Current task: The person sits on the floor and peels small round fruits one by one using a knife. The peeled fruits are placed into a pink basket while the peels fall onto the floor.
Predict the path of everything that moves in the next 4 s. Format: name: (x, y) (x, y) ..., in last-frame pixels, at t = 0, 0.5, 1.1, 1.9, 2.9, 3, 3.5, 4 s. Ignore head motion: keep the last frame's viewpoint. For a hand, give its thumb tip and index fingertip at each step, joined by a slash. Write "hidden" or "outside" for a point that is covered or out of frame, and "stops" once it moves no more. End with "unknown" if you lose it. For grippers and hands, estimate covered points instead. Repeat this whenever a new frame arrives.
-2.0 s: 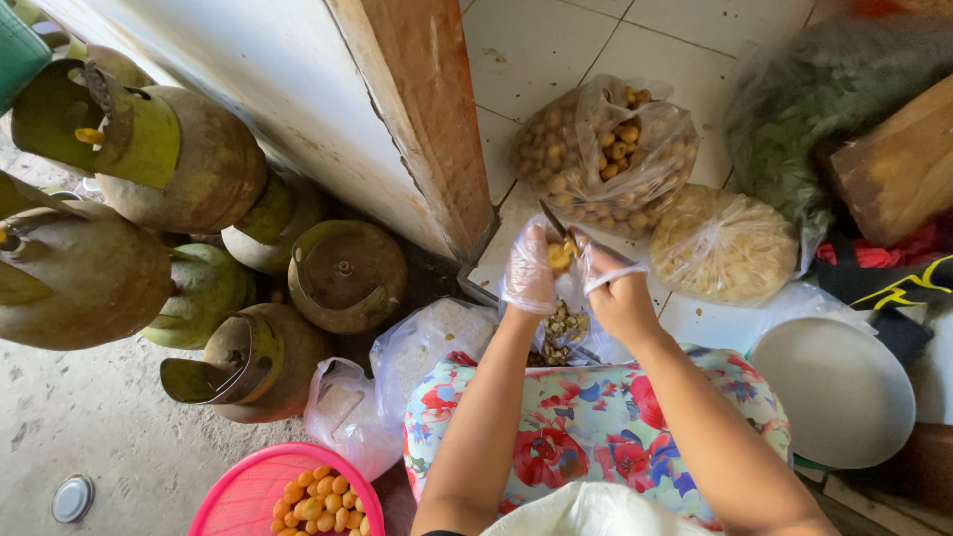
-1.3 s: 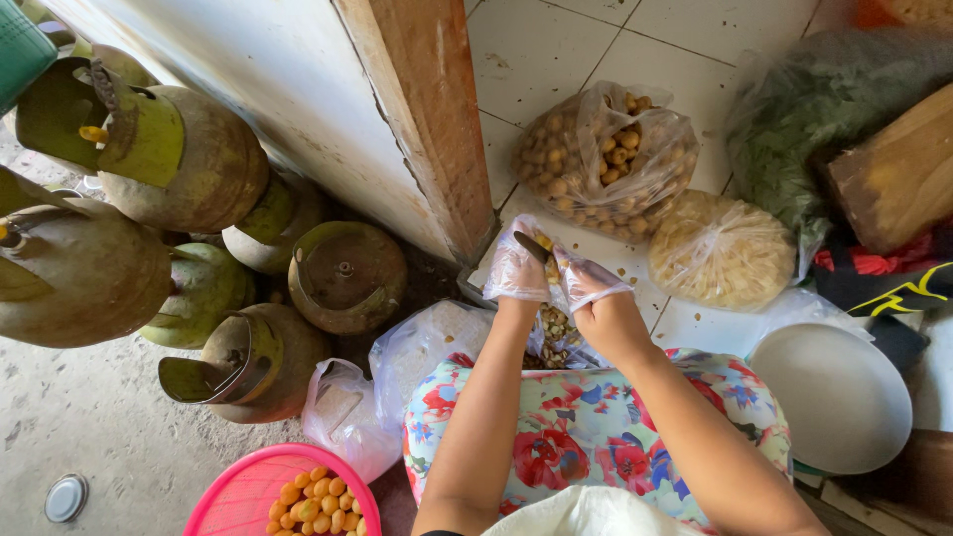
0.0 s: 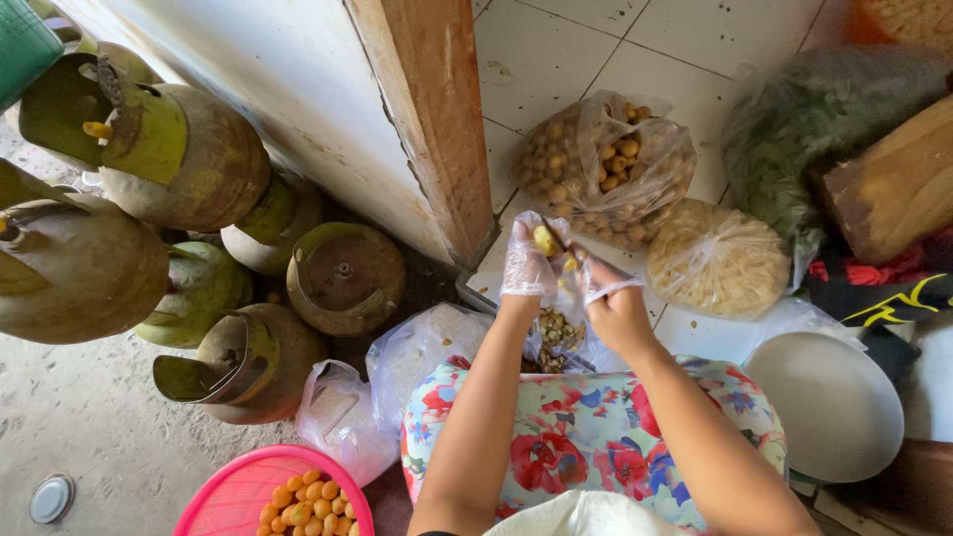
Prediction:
small knife: (567, 249) (540, 238) (546, 239) (548, 239) (536, 241) (536, 241) (558, 223) (542, 235)
left hand: (517, 221)/(548, 231) (559, 235)/(554, 232) (525, 227)/(551, 234) (525, 227)/(546, 231) (512, 227)/(544, 237) (539, 230)/(545, 231) (520, 233)/(545, 240) (540, 229)/(552, 230)

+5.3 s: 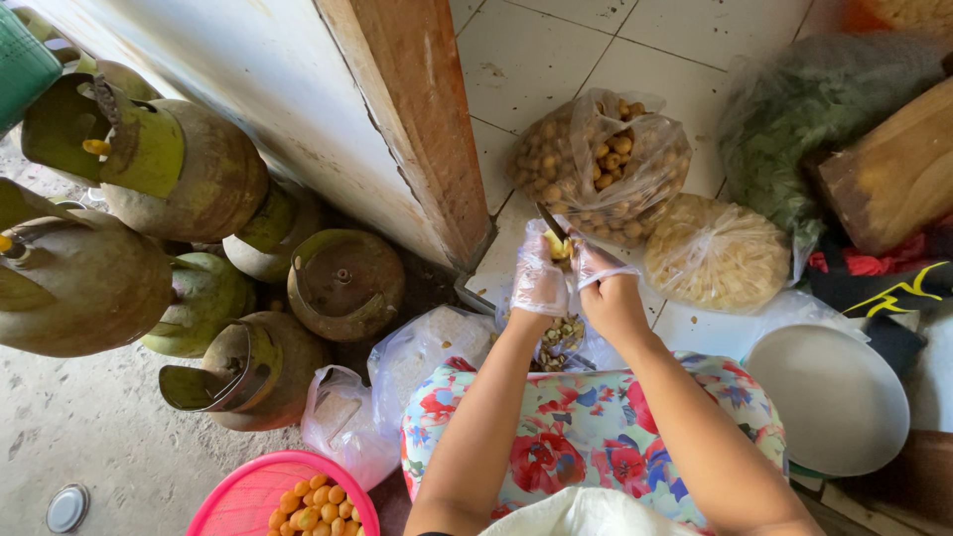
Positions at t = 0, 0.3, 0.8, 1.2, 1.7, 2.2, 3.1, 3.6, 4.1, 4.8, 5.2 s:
small knife: (552, 223) (556, 227) (572, 214) (537, 235) (546, 226) (557, 218) (547, 228) (553, 226) (564, 253) (543, 251) hidden
small round yellow fruit: (555, 244) (550, 241) (567, 247) (543, 226) (559, 247) (558, 234) (560, 244) (516, 225) (335, 362) hidden hidden
left hand: (540, 235)/(564, 233) (529, 225)/(552, 232) (551, 230)/(574, 240) (544, 233)/(556, 230) (544, 227)/(557, 234) (539, 223)/(562, 225) (555, 240)/(560, 237) (511, 222)/(520, 222) (337, 369)/(328, 357) outside (246, 465)/(257, 458)
right hand: (582, 268)/(574, 241) (581, 269)/(576, 255) (599, 262)/(590, 247) (581, 283)/(560, 239) (580, 271)/(566, 232) (590, 266)/(576, 231) (583, 271)/(567, 234) (588, 274)/(566, 237) (594, 278)/(592, 255) (573, 271)/(569, 252) (559, 266)/(557, 257)

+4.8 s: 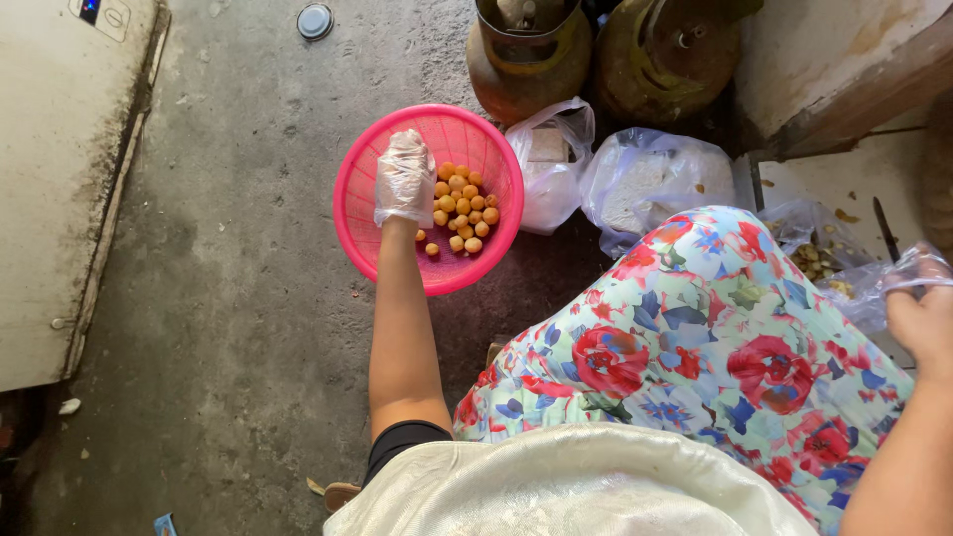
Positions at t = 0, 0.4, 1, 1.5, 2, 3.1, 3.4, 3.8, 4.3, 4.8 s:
small knife: (886, 232) hidden hidden hidden hidden hidden (930, 206) outside outside outside
left hand: (424, 145)/(424, 150) (518, 138)/(523, 141) (777, 168)/(787, 166) (915, 209)/(926, 207) outside (868, 294)/(907, 256) (866, 298)/(887, 268) (809, 328)/(834, 325) outside outside
right hand: (890, 278)/(911, 259) (895, 260)/(902, 251) outside/(933, 304) outside outside outside outside outside outside outside

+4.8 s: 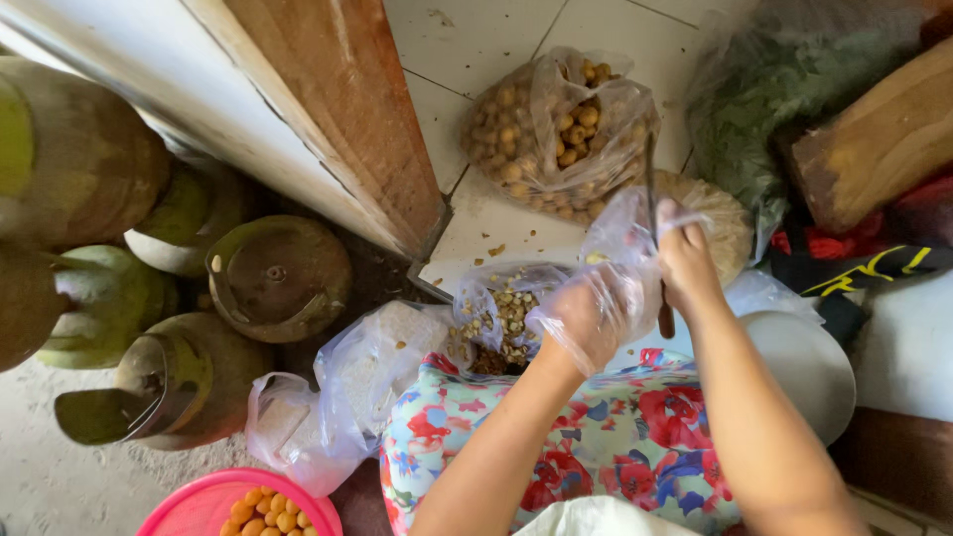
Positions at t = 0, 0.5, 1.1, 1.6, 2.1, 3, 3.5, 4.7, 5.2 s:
small knife: (654, 216) (603, 225) (565, 175) (584, 164) (570, 154) (543, 131) (574, 148) (574, 283) (497, 266)
pink plastic basket: (238, 509) (238, 509) (238, 509) (238, 509) (238, 509) (238, 509) (238, 509) (238, 509) (222, 534)
left hand: (621, 300)/(617, 293) (506, 200)/(488, 186) (517, 198)/(509, 169) (534, 168)/(530, 163) (542, 173)/(532, 153) (531, 153)/(517, 132) (534, 138)/(537, 139) (437, 255)/(419, 222) outside
right hand: (663, 208)/(645, 207) (585, 156)/(582, 163) (565, 153)/(562, 169) (584, 146)/(581, 165) (569, 143)/(566, 163) (548, 133)/(547, 150) (583, 113)/(566, 127) (543, 217)/(521, 224) (495, 219)/(477, 231)

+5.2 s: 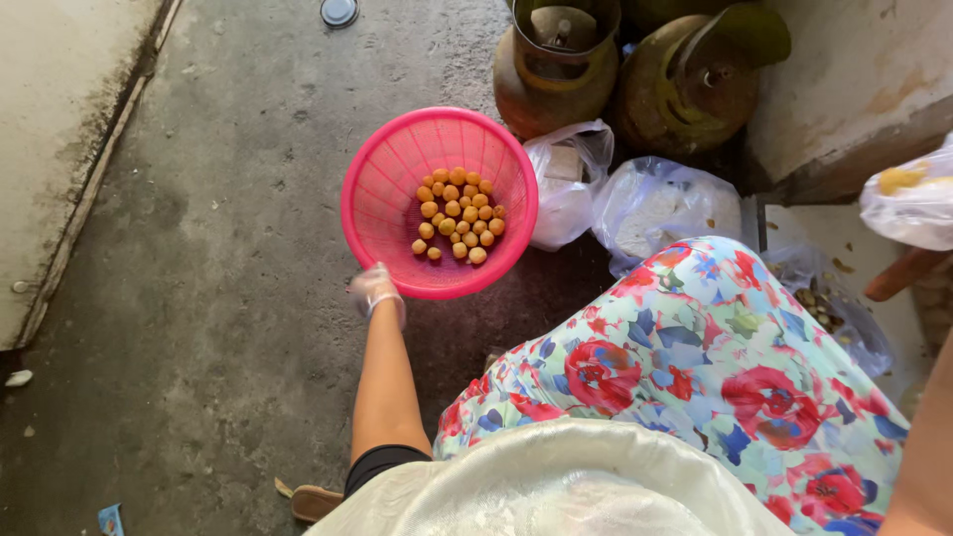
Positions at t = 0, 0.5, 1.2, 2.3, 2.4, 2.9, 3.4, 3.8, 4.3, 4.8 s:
small knife: (902, 272) (900, 333) (930, 419) outside outside outside outside outside outside outside
pink plastic basket: (439, 203) (444, 174) (673, 151) (693, 205) (699, 207) (684, 211) stops
left hand: (382, 262)/(381, 265) (396, 213)/(389, 214) (568, 184)/(564, 167) (581, 188)/(572, 181) (590, 184)/(575, 181) (727, 194)/(719, 180) outside outside outside outside
right hand: outside/(946, 228) outside/(951, 246) outside outside outside outside outside outside outside outside

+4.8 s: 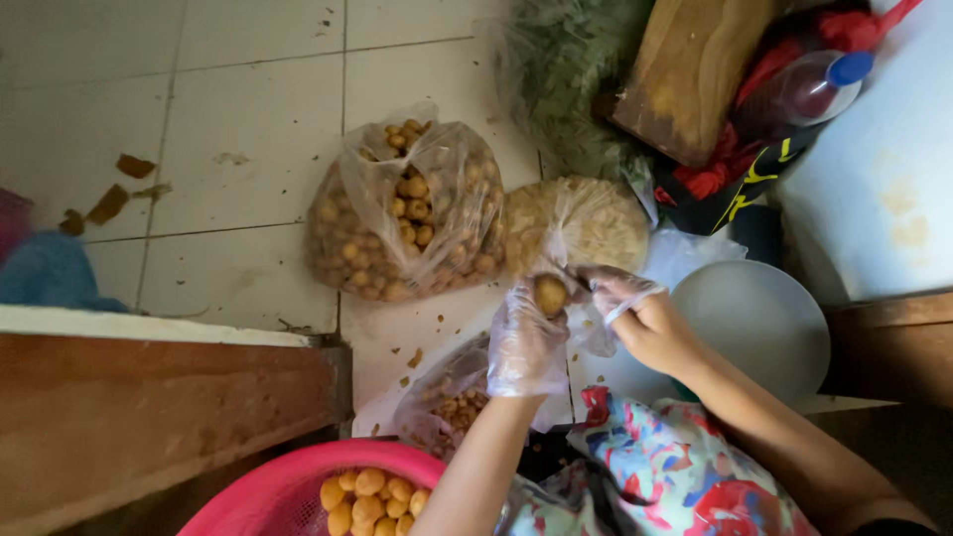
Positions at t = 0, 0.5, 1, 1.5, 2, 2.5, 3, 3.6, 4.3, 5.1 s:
small knife: (575, 278) (529, 290) (523, 283) (520, 292) (530, 277) (485, 322) (405, 382) (388, 419) (356, 488) outside
small round yellow-brown fruit: (549, 293) (522, 278) (522, 281) (519, 285) (549, 307) hidden hidden (349, 409) outside outside
plastic bag of peels: (450, 402) (450, 402) (450, 402) (450, 402) (450, 402) (450, 402) (436, 410) (451, 384) outside outside
left hand: (559, 305)/(545, 285) (500, 272)/(523, 274) (511, 280)/(523, 279) (506, 280)/(529, 290) (524, 288)/(542, 306) (415, 346)/(414, 356) (363, 380)/(361, 390) (329, 414)/(350, 411) outside outside
right hand: (601, 297)/(590, 280) (568, 309)/(544, 280) (562, 308)/(536, 273) (559, 311)/(534, 280) (565, 307)/(548, 290) (523, 342)/(500, 318) (456, 382)/(430, 376) (468, 375)/(477, 380) (410, 502)/(395, 504) outside

